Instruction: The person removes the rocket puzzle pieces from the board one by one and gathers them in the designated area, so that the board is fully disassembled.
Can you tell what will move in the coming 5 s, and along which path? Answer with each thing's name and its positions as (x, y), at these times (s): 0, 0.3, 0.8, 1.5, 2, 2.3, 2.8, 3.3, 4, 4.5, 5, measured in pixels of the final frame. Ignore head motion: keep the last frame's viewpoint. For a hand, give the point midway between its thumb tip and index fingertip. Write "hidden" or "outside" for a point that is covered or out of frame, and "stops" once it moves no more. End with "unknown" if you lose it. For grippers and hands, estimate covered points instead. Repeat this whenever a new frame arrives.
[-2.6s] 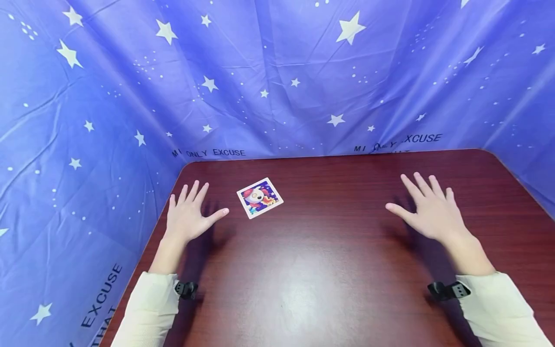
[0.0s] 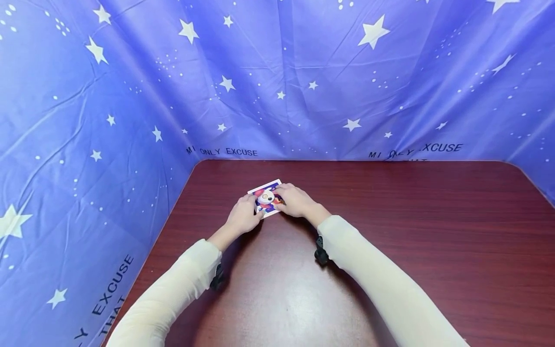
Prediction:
square jigsaw puzzle board: (267, 199) (268, 199) (273, 198) (286, 204) (300, 211) (309, 217) (319, 228) (326, 239) stops
left hand: (263, 205) (264, 205) (270, 204) (281, 209) (292, 214) (301, 222) (311, 233) (318, 244) stops
right hand: (278, 200) (277, 201) (283, 202) (296, 210) (310, 217) (320, 224) (332, 236) (339, 249) stops

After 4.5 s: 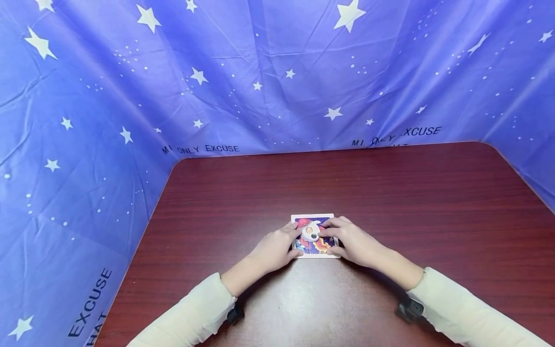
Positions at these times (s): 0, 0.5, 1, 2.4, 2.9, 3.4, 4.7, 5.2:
left hand: (307, 242) (307, 241) (307, 241) (300, 245) (301, 246) (304, 248) (312, 255) (313, 256)
right hand: (327, 244) (327, 245) (328, 245) (324, 249) (326, 246) (330, 241) (326, 231) (324, 231)

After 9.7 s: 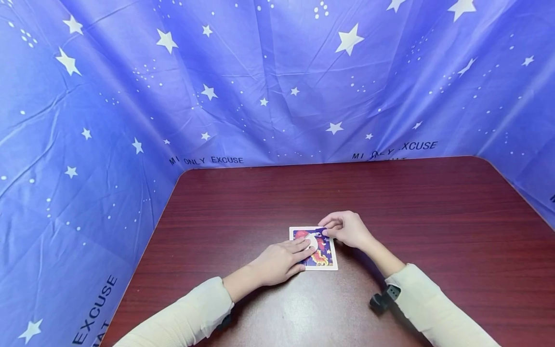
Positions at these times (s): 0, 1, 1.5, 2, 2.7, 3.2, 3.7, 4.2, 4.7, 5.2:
dark blue corner puzzle piece: (328, 230) (362, 226) (382, 226) (391, 228) stops
right hand: (327, 232) (368, 222) (389, 222) (397, 223) (399, 223) (402, 223) (381, 217) (341, 223) (320, 234) (317, 232)

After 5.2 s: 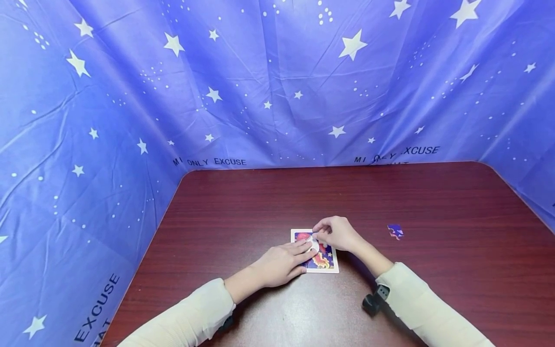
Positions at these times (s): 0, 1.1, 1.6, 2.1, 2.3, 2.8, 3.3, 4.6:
blue, white and red edge puzzle piece: (313, 236) (314, 237) (313, 235) (318, 230) (323, 231) (345, 232) (363, 229) (372, 230)
right hand: (319, 234) (319, 234) (318, 234) (325, 228) (331, 229) (351, 230) (370, 226) (379, 227)

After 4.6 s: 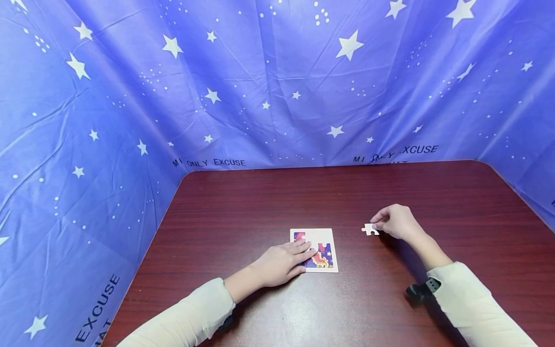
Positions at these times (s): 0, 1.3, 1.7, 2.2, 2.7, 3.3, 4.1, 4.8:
right hand: (378, 226) (333, 228) (315, 234) (312, 236) (313, 235) (310, 236) (306, 235) (302, 234)

